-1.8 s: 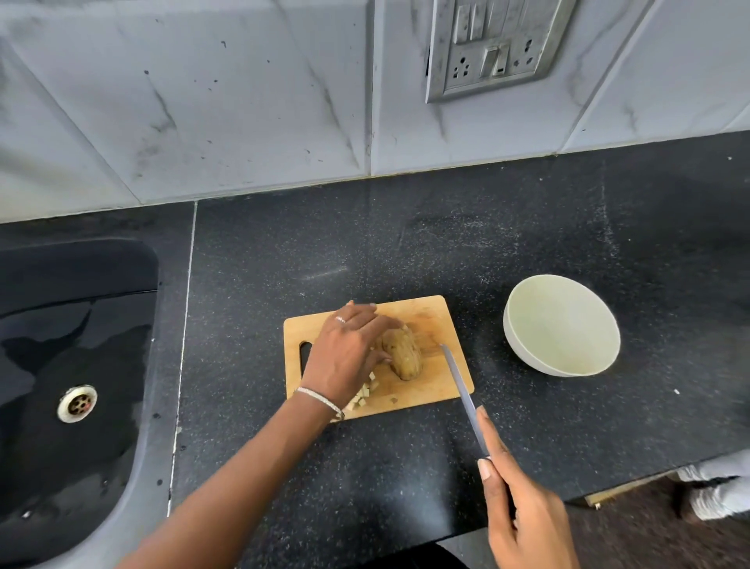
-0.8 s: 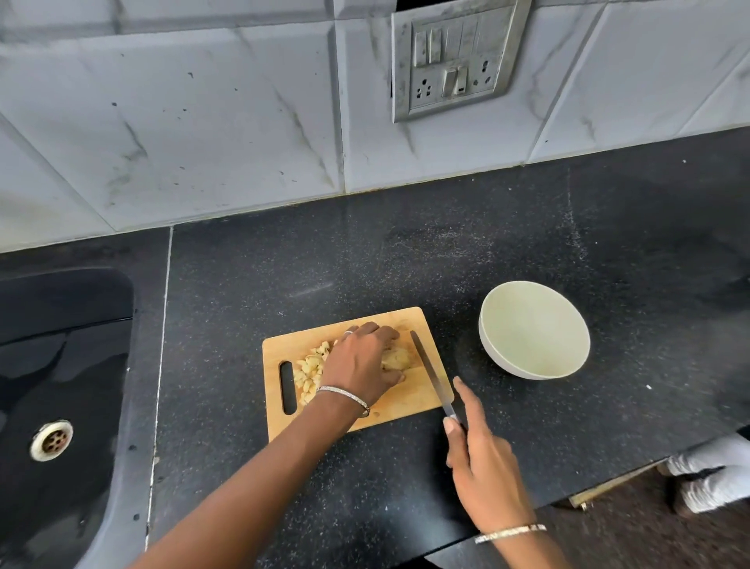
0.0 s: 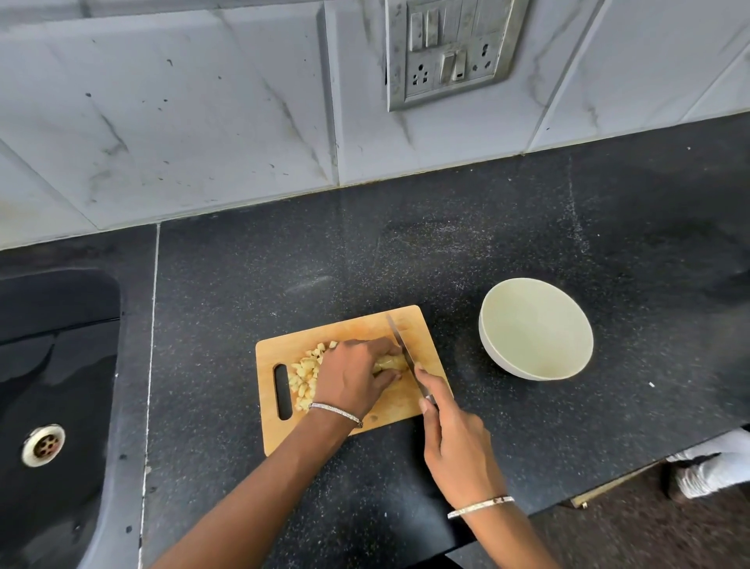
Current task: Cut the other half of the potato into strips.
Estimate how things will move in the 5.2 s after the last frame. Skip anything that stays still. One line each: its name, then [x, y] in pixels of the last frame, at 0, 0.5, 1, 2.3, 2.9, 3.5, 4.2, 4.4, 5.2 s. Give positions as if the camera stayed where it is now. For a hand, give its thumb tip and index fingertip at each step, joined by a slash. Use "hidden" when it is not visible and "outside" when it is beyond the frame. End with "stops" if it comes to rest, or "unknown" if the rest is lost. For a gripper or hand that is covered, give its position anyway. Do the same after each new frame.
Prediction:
kitchen knife: [415, 371] [411, 370] [410, 371] [416, 388] [417, 390] [418, 393] [418, 393] [418, 393] [431, 419]
left hand: [401, 367]/[396, 346] [400, 364]/[396, 343] [401, 363]/[395, 341] [414, 353]/[408, 343] [423, 356]/[407, 350] [395, 374]/[398, 342] [391, 370]/[419, 366] stops
right hand: [425, 404]/[413, 367] [418, 414]/[409, 375] [416, 409]/[407, 370] [420, 404]/[427, 380] [421, 410]/[425, 397] [423, 419]/[426, 407] [421, 412]/[426, 401] [421, 413]/[425, 403] [440, 457]/[443, 445]

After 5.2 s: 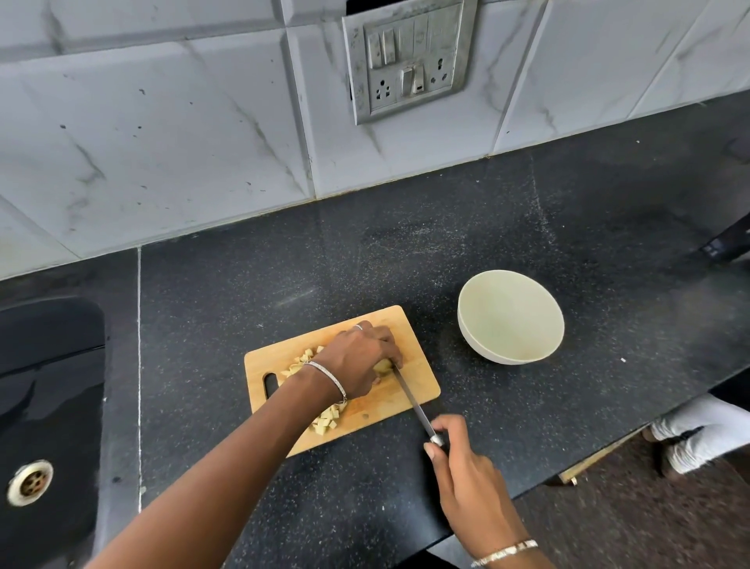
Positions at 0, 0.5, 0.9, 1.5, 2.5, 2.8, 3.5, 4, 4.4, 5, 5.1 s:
kitchen knife: [418, 409] [440, 391] [406, 389] [392, 369] [389, 370] [385, 369] [397, 389] stops
left hand: [379, 373]/[402, 358] [394, 374]/[381, 339] [387, 377]/[374, 339] [380, 373]/[375, 352] [379, 372]/[374, 353] [378, 372]/[372, 353] [392, 357]/[391, 336] [398, 361]/[385, 344] [393, 357]/[382, 340] [382, 382]/[377, 328] [382, 376]/[372, 331]
right hand: [430, 444]/[432, 433] [450, 434]/[450, 419] [413, 418]/[407, 379] [406, 408]/[391, 373] [398, 417]/[390, 369] [395, 411]/[388, 369] [394, 408]/[409, 399] [398, 410]/[409, 400] [397, 410]/[407, 401] [401, 412]/[409, 405] [399, 412]/[411, 409]

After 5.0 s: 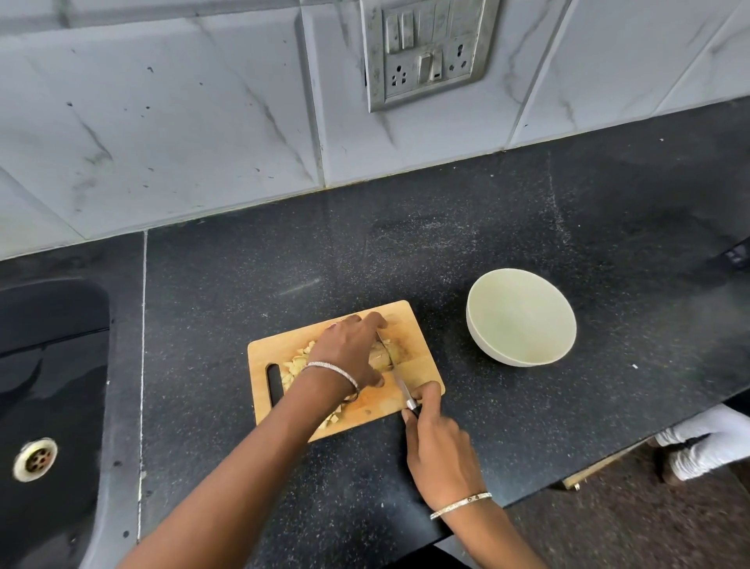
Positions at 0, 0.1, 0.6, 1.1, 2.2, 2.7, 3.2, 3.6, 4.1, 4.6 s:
kitchen knife: [402, 386] [401, 385] [404, 391] [419, 419] [406, 385] [420, 380] [394, 374] [385, 361] [385, 362] [387, 374]
left hand: [386, 378]/[383, 324] [386, 372]/[378, 326] [385, 360]/[374, 335] [387, 362]/[371, 340] [384, 366]/[373, 339] [382, 367]/[373, 344] stops
right hand: [404, 410]/[413, 404] [402, 410]/[414, 408] [405, 421]/[412, 416] [423, 460]/[433, 453] [415, 420]/[418, 406] [425, 414]/[420, 386] [409, 421]/[399, 373] [395, 408]/[386, 366] [394, 410]/[385, 366] [398, 419]/[391, 377]

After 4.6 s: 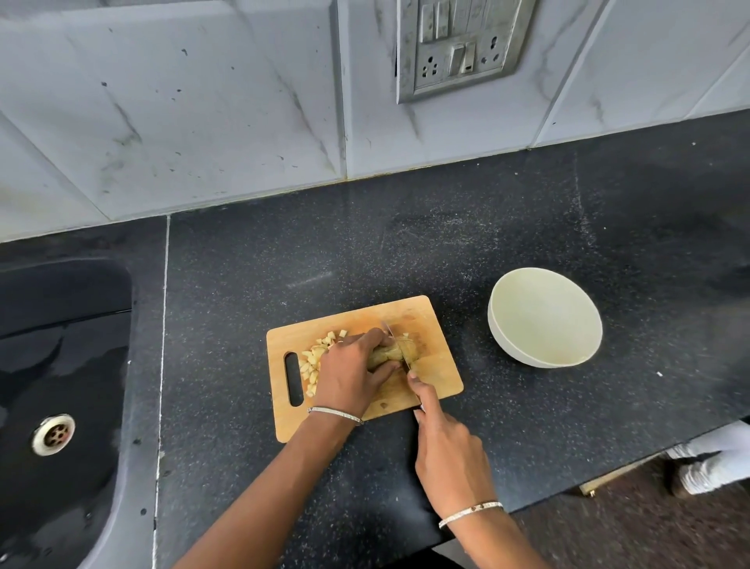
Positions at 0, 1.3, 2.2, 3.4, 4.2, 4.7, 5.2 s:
kitchen knife: [407, 368] [409, 374] [458, 409] [408, 373] [404, 364] [394, 349] [393, 353]
left hand: [398, 361]/[389, 342] [398, 357]/[414, 361] [408, 366]/[402, 318] [387, 362]/[382, 344] [389, 356]/[386, 335] stops
right hand: [415, 414]/[411, 372] [415, 414]/[409, 376] [467, 473]/[459, 421] [420, 413]/[414, 366] [417, 405]/[409, 363] [406, 385]/[396, 358] [405, 390]/[397, 361]

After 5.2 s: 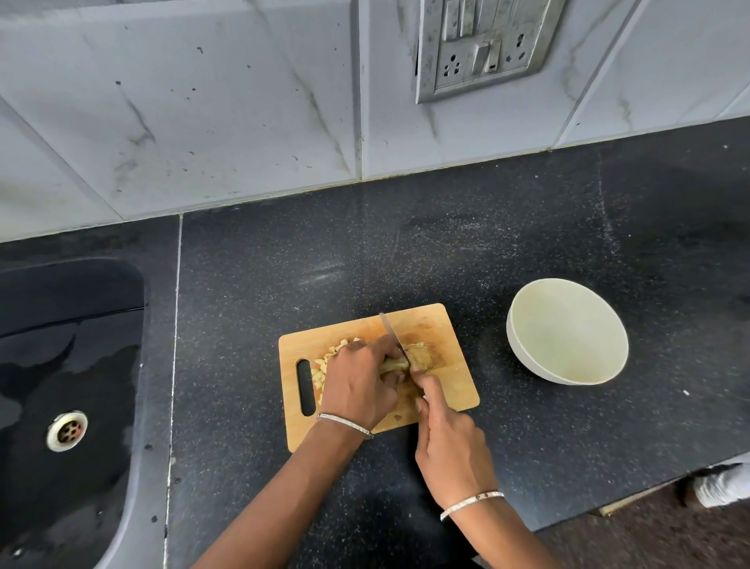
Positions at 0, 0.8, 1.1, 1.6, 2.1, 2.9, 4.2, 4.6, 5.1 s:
kitchen knife: [409, 365] [413, 384] [414, 386] [417, 391] [442, 434] [443, 411] [404, 372] [403, 374] [404, 379]
left hand: [398, 369]/[400, 348] [409, 380]/[400, 351] [407, 377]/[398, 352] [403, 377]/[396, 356] [406, 378]/[396, 358] [407, 382]/[395, 347] [396, 376]/[391, 357] stops
right hand: [421, 404]/[413, 374] [424, 421]/[417, 389] [424, 422]/[417, 390] [427, 431]/[420, 400] [454, 505]/[442, 451] [456, 461]/[447, 411] [413, 414]/[406, 380] [410, 422]/[405, 387] [410, 423]/[406, 389]

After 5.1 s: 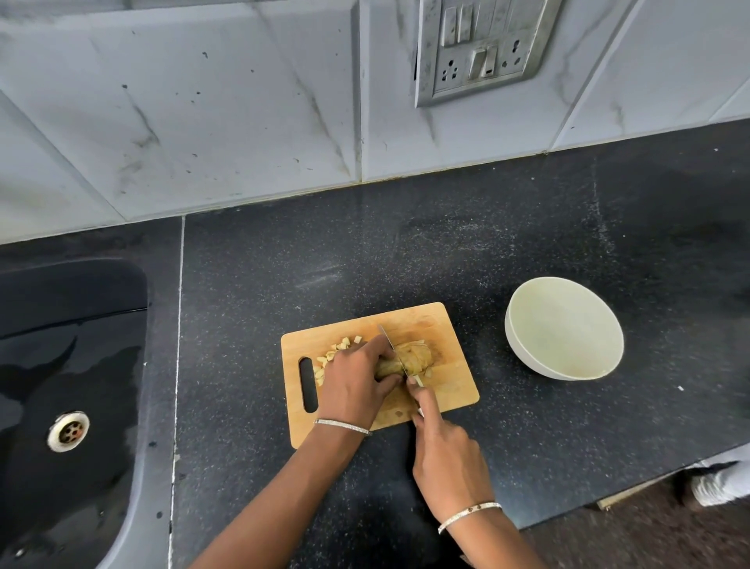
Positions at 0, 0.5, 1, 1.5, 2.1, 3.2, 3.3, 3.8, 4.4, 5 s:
kitchen knife: [405, 375] [427, 419] [409, 387] [395, 361] [396, 364] [407, 396] [411, 406] stops
left hand: [400, 376]/[391, 355] [404, 378]/[391, 354] [393, 377]/[382, 358] [389, 375]/[383, 362] [389, 375]/[383, 360] [391, 376]/[382, 362] [391, 376]/[381, 361] [391, 378]/[381, 360] [390, 374]/[394, 329] [410, 368]/[401, 329]
right hand: [411, 418]/[407, 385] [441, 472]/[444, 426] [422, 429]/[416, 381] [404, 400]/[396, 369] [403, 407]/[397, 372] [413, 435]/[411, 395] [419, 450]/[417, 407] [428, 451]/[425, 407] [426, 450]/[423, 404] [420, 436]/[420, 397]

